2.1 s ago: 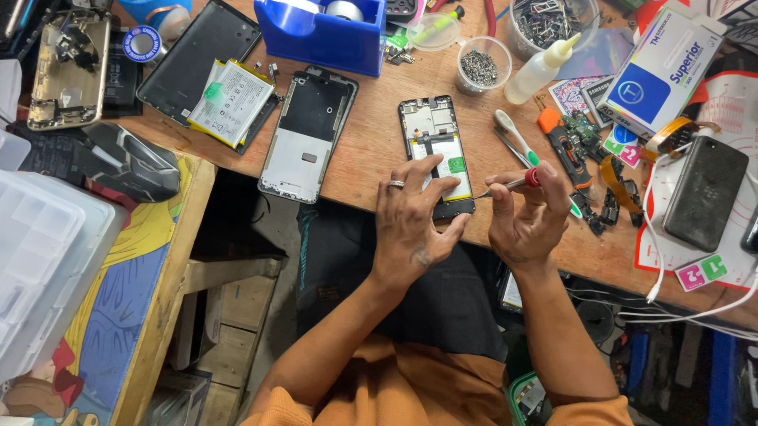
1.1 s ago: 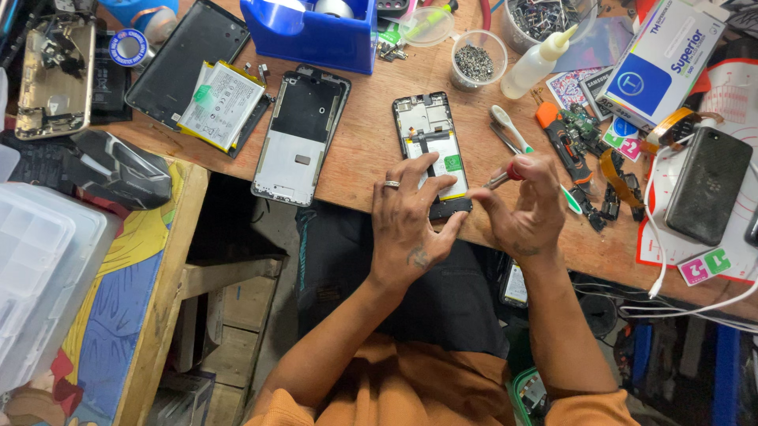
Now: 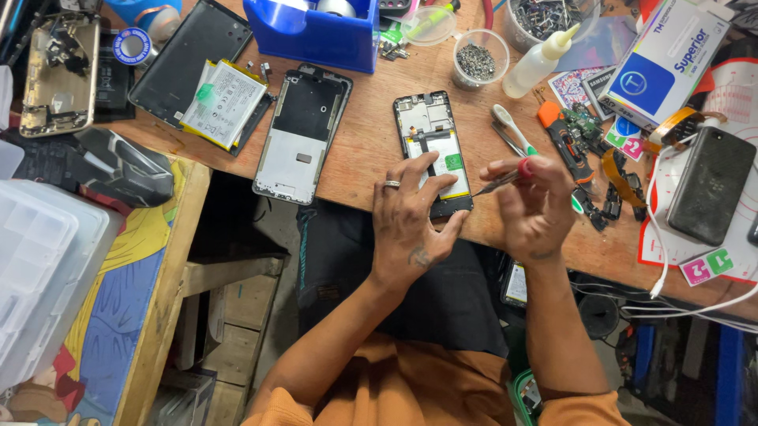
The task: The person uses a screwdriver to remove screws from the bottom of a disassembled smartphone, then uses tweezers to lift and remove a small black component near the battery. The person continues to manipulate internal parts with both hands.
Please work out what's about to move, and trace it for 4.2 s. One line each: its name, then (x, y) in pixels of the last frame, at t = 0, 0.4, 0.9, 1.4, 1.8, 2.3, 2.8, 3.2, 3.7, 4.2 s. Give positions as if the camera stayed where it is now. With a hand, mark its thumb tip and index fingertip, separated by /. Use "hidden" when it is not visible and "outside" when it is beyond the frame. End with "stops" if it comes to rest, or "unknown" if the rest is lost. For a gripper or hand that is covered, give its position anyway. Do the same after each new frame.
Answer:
red-capped precision screwdriver: (505, 179) (504, 179) (510, 174) (526, 169) (512, 175) (506, 180) (537, 173) (550, 172) stops
opened smartphone with exposed battery: (432, 153) (432, 152) (432, 153) (434, 153) (434, 153) (436, 154) (440, 156) (449, 160) stops
left hand: (464, 217)/(454, 179) (464, 217)/(452, 180) (464, 217)/(451, 180) (464, 217)/(453, 180) (463, 217)/(452, 180) (464, 219)/(453, 180) (471, 215)/(464, 189) (475, 206)/(477, 202) (482, 175)/(478, 177) (495, 55)/(499, 48)
right hand: (500, 192)/(531, 164) (484, 206)/(536, 165) (497, 184)/(539, 148) (514, 180)/(565, 155) (504, 182)/(548, 151) (503, 190)/(534, 162) (531, 178)/(581, 162) (543, 177)/(597, 162) stops

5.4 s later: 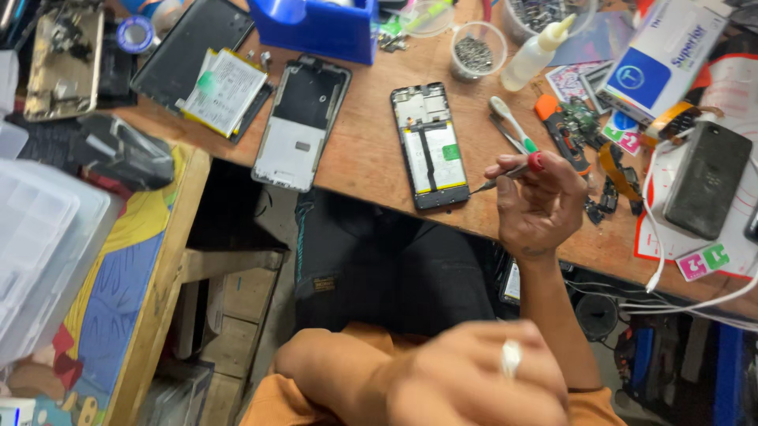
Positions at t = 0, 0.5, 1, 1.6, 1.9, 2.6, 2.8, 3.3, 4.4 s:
red-capped precision screwdriver: (509, 174) (503, 179) (495, 179) (491, 178) (491, 181) (499, 174) (500, 181) (498, 175) (538, 169)
left hand: outside (460, 210)/(459, 184) (460, 206)/(460, 187) (462, 207)/(461, 185) (462, 207)/(460, 185) (463, 205)/(461, 184) (463, 205)/(461, 184) (463, 206)/(461, 184) (472, 201)/(470, 195)
right hand: (501, 179)/(542, 157) (495, 183)/(536, 160) (487, 184)/(514, 161) (484, 192)/(513, 158) (497, 188)/(515, 165) (500, 184)/(528, 158) (484, 189)/(530, 160) (495, 185)/(532, 155) (524, 176)/(585, 154)

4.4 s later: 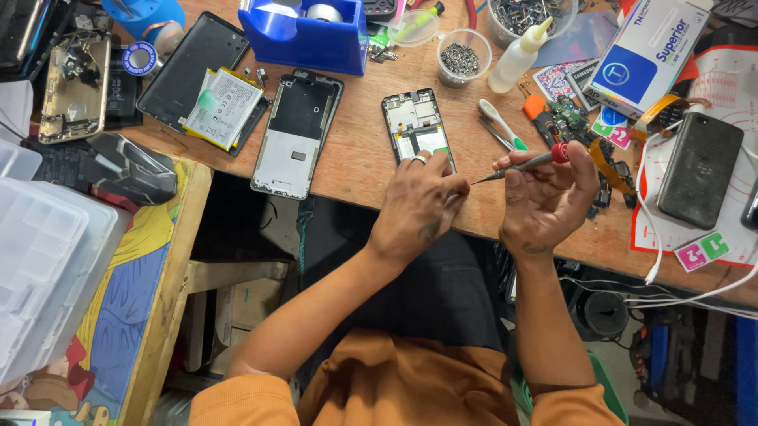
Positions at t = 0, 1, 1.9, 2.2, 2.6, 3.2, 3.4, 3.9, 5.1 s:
red-capped precision screwdriver: (526, 164) (540, 166) (478, 180) (474, 182) (463, 186) (465, 180) (465, 189) (462, 181) (482, 173)
left hand: (464, 198)/(461, 193) (473, 53)/(462, 55) (435, 212)/(441, 177) stops
right hand: (513, 172)/(571, 148) (527, 173)/(589, 151) (465, 193)/(502, 164) (461, 195)/(498, 164) (451, 200)/(477, 172) (465, 189)/(484, 161) (463, 197)/(487, 172) (466, 195)/(484, 164) (471, 182)/(507, 157)

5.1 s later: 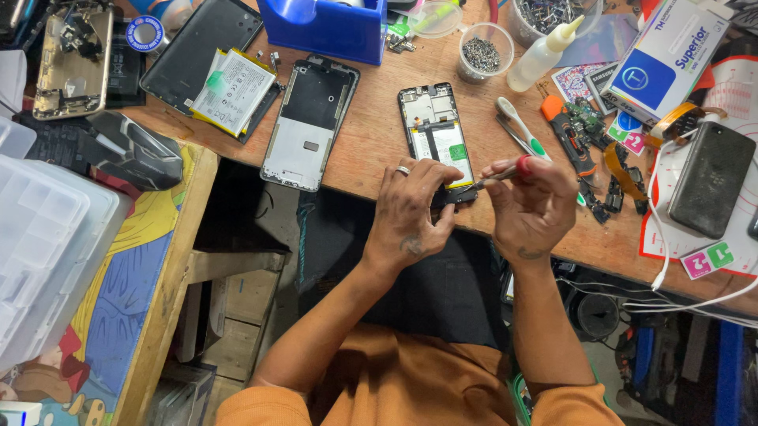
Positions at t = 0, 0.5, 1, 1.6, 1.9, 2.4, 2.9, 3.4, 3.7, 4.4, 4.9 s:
red-capped precision screwdriver: (502, 175) (489, 170) (484, 174) (487, 172) (476, 174) (481, 172) (475, 179) (481, 174) (486, 172) (497, 165) (515, 172)
left hand: (451, 208)/(458, 178) (451, 209)/(459, 176) (451, 209)/(457, 176) (451, 209)/(457, 175) (451, 209)/(456, 176) (454, 208)/(458, 178) (454, 208)/(458, 179) (455, 208)/(458, 178) (453, 206)/(457, 176) (453, 205)/(455, 173) (458, 186)/(456, 181)
right hand: (489, 184)/(531, 160) (477, 181)/(517, 163) (474, 185)/(511, 167) (471, 183)/(513, 160) (470, 185)/(495, 162) (479, 178)/(508, 154) (457, 201)/(502, 173) (476, 178)/(508, 154) (477, 176)/(512, 151) (484, 172)/(527, 148) (508, 174)/(560, 154)

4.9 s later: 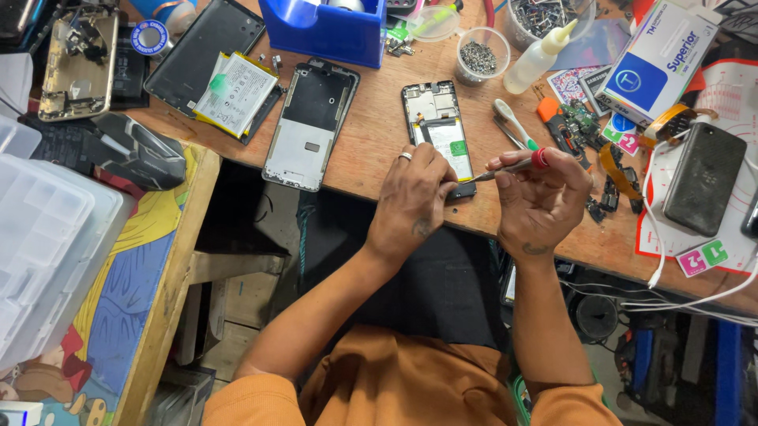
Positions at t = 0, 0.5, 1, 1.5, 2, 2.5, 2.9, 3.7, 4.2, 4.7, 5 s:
red-capped precision screwdriver: (507, 169) (530, 172) (536, 172) (541, 170) (528, 175) (481, 185) (468, 182) stops
opened smartphone with exposed battery: (437, 138) (444, 140) (465, 160) (465, 160) (443, 143) (438, 144) (434, 144) stops
left hand: (453, 184)/(450, 180) (451, 186)/(447, 181) (477, 82)/(470, 84) (469, 125)/(470, 120) (461, 203)/(459, 191) (434, 207)/(437, 182) (434, 206)/(436, 181) (433, 204)/(438, 180) (425, 198)/(432, 192) (435, 205)/(435, 188) (436, 204)/(435, 189)
right hand: (501, 172)/(549, 151) (520, 176)/(571, 161) (527, 177)/(576, 161) (532, 175)/(584, 156) (520, 179)/(570, 158) (472, 193)/(508, 175) (458, 192)/(488, 170) (467, 183)/(486, 163) (460, 199)/(492, 165) (467, 181)/(489, 155) (465, 183)/(491, 159)

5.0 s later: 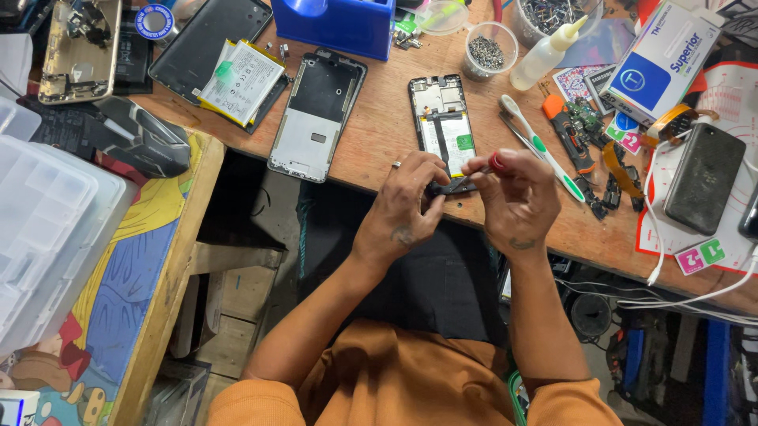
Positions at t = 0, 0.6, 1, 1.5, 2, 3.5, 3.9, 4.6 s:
red-capped precision screwdriver: (476, 173) (480, 171) (482, 167) (469, 174) (460, 178) (468, 174) (468, 174) (476, 160)
left hand: (443, 198)/(443, 182) (445, 199)/(444, 182) (435, 200)/(444, 178) (430, 198)/(446, 170) (433, 199)/(446, 174) (440, 197)/(432, 172) stops
right hand: (474, 177)/(501, 153) (474, 170)/(503, 146) (480, 175)/(510, 151) (462, 187)/(492, 164) (441, 192)/(475, 168) (455, 186)/(492, 161) (449, 181)/(486, 153) (472, 168)/(505, 144)

